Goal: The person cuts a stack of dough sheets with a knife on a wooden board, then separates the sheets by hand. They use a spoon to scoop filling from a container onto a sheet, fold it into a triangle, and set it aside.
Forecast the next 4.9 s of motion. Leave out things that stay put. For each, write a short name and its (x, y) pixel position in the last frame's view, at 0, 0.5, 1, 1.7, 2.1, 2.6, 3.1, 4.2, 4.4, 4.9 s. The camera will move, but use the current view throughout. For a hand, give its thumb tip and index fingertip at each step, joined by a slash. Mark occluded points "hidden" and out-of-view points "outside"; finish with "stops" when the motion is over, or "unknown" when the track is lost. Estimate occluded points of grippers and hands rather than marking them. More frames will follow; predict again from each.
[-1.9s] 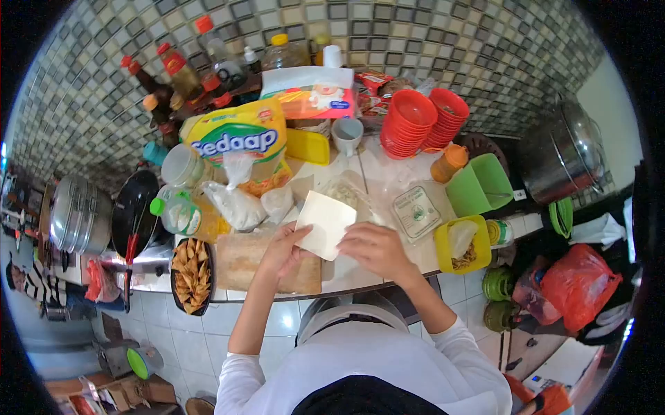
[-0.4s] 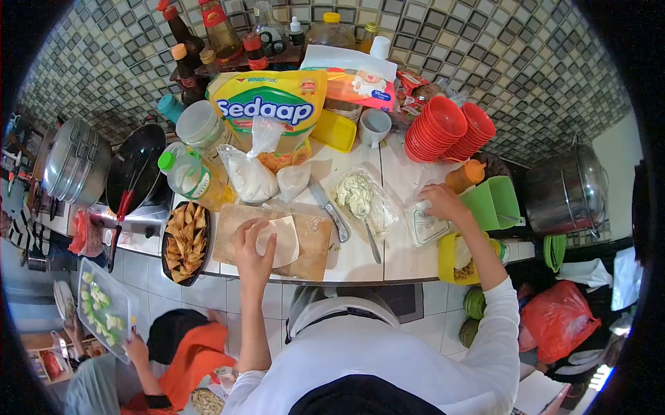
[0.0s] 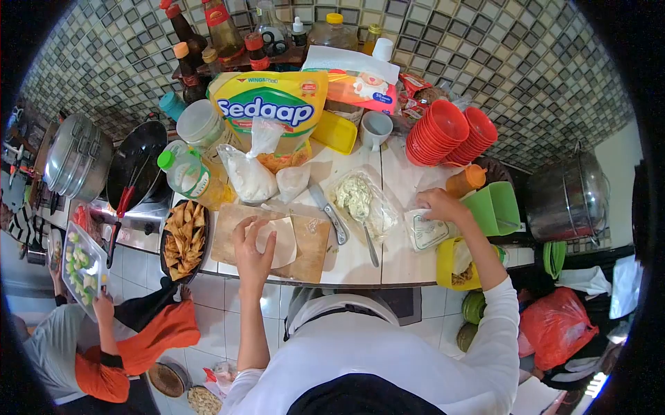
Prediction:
left hand: (272, 235)/(265, 222) (272, 231)/(264, 218) (272, 231)/(265, 219) (339, 230)/(340, 218) (413, 240)/(422, 214) (403, 248)/(415, 219) unknown
right hand: (427, 217)/(422, 206) (428, 215)/(420, 205) (425, 218)/(423, 211) (431, 219)/(431, 217) (439, 230)/(430, 223) (441, 235)/(430, 224) (441, 233)/(431, 227) (435, 231)/(430, 222) stops

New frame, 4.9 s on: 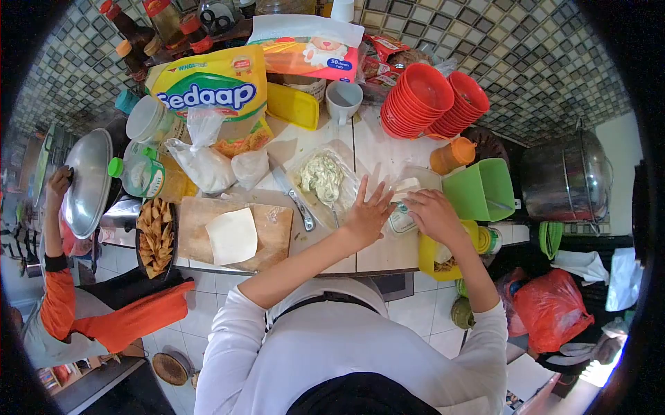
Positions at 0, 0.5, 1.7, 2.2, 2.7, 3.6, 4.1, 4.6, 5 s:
clear printed plastic wrapper packet: (402, 214) (402, 213) (402, 214) (402, 214) (402, 214) (402, 215) (407, 212) (406, 207) (398, 199)
thin white dough sheet: (405, 190) (405, 189) (405, 189) (405, 189) (405, 189) (402, 192) (403, 187) (404, 183) (411, 169)
right hand: (413, 215)/(407, 203) (412, 214)/(407, 201) (411, 214)/(406, 200) (411, 215)/(405, 199) (410, 214)/(406, 200) (407, 205)/(406, 196) (404, 195)/(406, 190) (410, 179)/(413, 175) (429, 163)/(428, 154)

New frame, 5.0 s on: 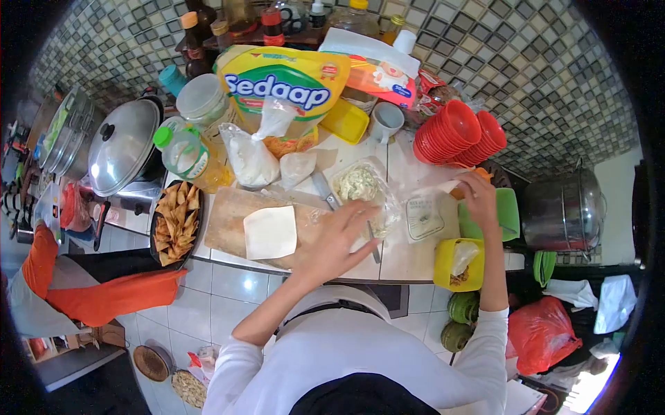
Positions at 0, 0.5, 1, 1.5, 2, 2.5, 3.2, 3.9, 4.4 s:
stack of white dough sheets: (270, 232) (270, 232) (270, 232) (248, 225) (250, 228) (250, 229) (265, 231) (261, 238) (261, 238)
thin white dough sheet: (445, 189) (297, 252) (241, 250) (432, 183) (426, 191) (424, 205) hidden hidden hidden
left hand: (377, 244)/(377, 208) (274, 251)/(278, 235) (215, 248)/(220, 238) (235, 212)/(238, 210) (232, 218)/(233, 211) (234, 220)/(232, 211) (240, 220)/(238, 213) (233, 250)/(211, 227) (237, 243)/(225, 225)
right hand: (459, 186)/(460, 178) (315, 213)/(312, 206) (268, 225)/(269, 217) (440, 168)/(437, 158) (428, 171)/(419, 167) (417, 186)/(409, 184) (391, 226)/(390, 207) (305, 252)/(319, 234) (278, 242)/(291, 223)

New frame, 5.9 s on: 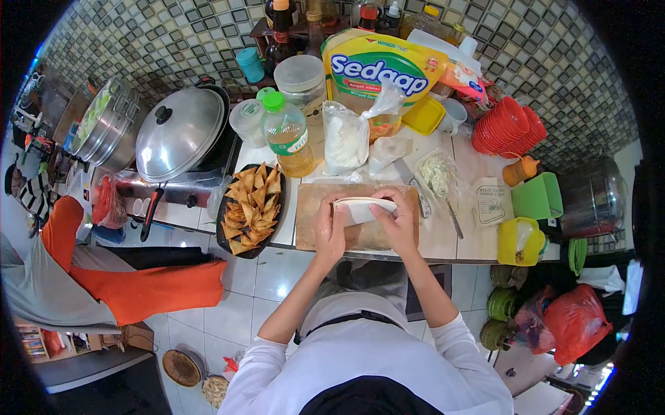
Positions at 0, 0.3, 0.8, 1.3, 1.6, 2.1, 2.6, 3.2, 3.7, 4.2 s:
kitchen knife: (415, 187) (415, 187) (415, 187) (415, 187) (415, 187) (415, 187) (415, 187) (413, 186) (436, 222) (390, 232)
left hand: (340, 206)/(344, 196) (336, 208)/(333, 193) (341, 212)/(334, 197) (344, 216)/(341, 207) (343, 216)/(340, 208) (336, 207)/(334, 205) (336, 210)/(325, 199) (359, 245)/(363, 227) (357, 246)/(363, 221) (344, 220)/(322, 200)
right hand: (371, 207)/(371, 200) (368, 212)/(375, 198) (372, 218)/(375, 204) (376, 219)/(376, 214) (377, 219)/(377, 212) (378, 211)/(383, 197) (395, 207)/(398, 198) (425, 211)/(428, 203) (435, 255)/(438, 259) (390, 264)/(399, 256)

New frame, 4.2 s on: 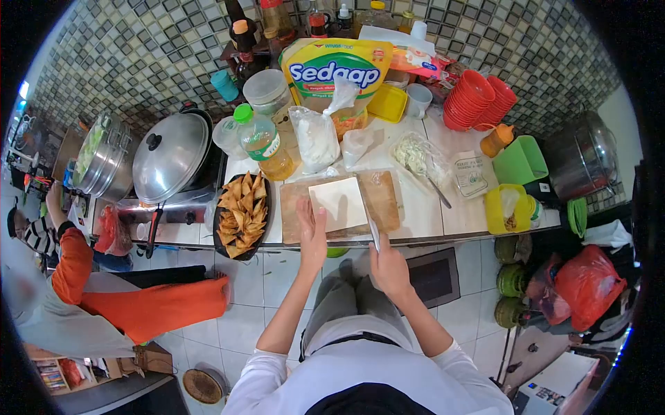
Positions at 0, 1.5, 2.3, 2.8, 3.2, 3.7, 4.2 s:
kitchen knife: (369, 216) (330, 202) (329, 202) (336, 220) (335, 216) stops
left hand: (320, 209)/(300, 195) (323, 233)/(329, 217) (323, 233)/(329, 217) (348, 214)/(356, 198) (372, 212)/(382, 194) stops
right hand: (373, 246)/(382, 237) (342, 243)/(348, 238) (342, 240)/(348, 239) (341, 236)/(351, 245) stops

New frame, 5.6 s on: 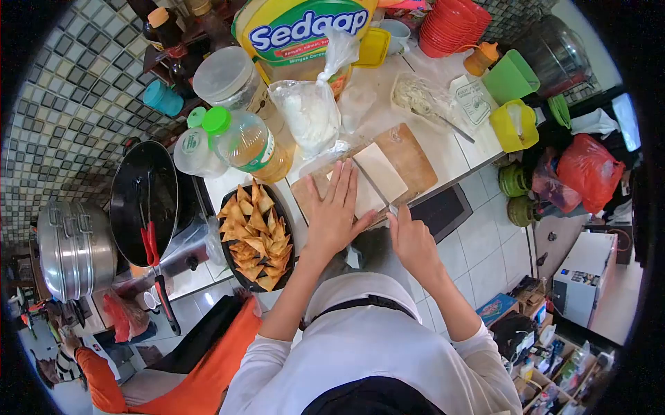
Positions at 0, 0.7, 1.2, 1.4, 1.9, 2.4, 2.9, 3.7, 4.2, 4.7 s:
kitchen knife: (378, 191) (386, 203) (386, 203) (386, 203) (386, 204) (385, 203) (383, 200) (377, 191) (374, 188) (431, 189)
left hand: (374, 212)/(351, 168) (413, 171)/(409, 132) (413, 173)/(403, 130) (412, 172)/(402, 129) (411, 173)/(401, 126) (410, 170)/(402, 124) (409, 166)/(401, 122) (377, 208)/(343, 167) (376, 208)/(344, 168) (359, 198)/(332, 162)
right hand: (388, 217)/(402, 219) (388, 219)/(401, 219) (389, 219)/(401, 220) (388, 220)/(401, 220) (388, 221)/(400, 218) (388, 220)/(399, 219) (387, 216)/(399, 218) (389, 217)/(401, 210) (390, 218)/(401, 214) (439, 222)/(440, 232)

